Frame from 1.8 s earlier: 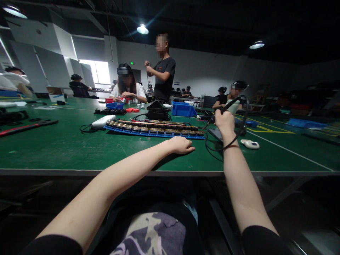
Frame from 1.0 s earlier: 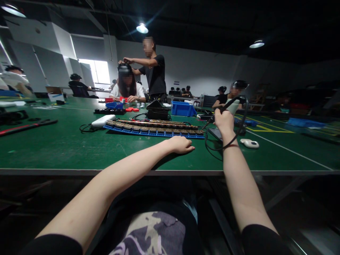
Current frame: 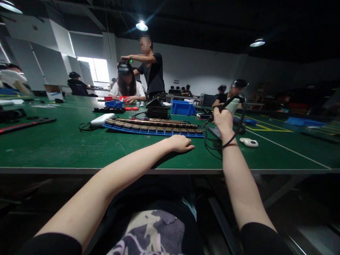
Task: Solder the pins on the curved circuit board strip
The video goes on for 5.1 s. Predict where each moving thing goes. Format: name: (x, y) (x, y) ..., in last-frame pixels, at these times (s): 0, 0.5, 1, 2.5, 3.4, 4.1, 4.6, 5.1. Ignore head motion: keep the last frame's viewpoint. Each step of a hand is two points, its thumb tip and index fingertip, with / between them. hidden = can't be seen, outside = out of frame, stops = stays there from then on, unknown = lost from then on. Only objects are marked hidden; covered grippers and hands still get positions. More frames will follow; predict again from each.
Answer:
black corded soldering iron: (219, 110) (226, 109) (229, 110) (219, 110) stops
right hand: (216, 107)/(212, 114) (226, 101)/(220, 106) (233, 101)/(224, 106) (216, 106)/(213, 112) stops

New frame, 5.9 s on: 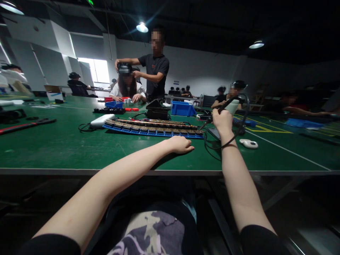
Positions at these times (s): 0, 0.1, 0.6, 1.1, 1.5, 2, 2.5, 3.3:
black corded soldering iron: (217, 112) (217, 112) (210, 107) (183, 88) (163, 110) (167, 113) (166, 115) (166, 115)
left hand: (194, 148)/(186, 148) (194, 148)/(186, 148) (192, 148)/(185, 148) (191, 148)/(185, 147) (183, 148)/(190, 142) (186, 148)/(191, 141) unknown

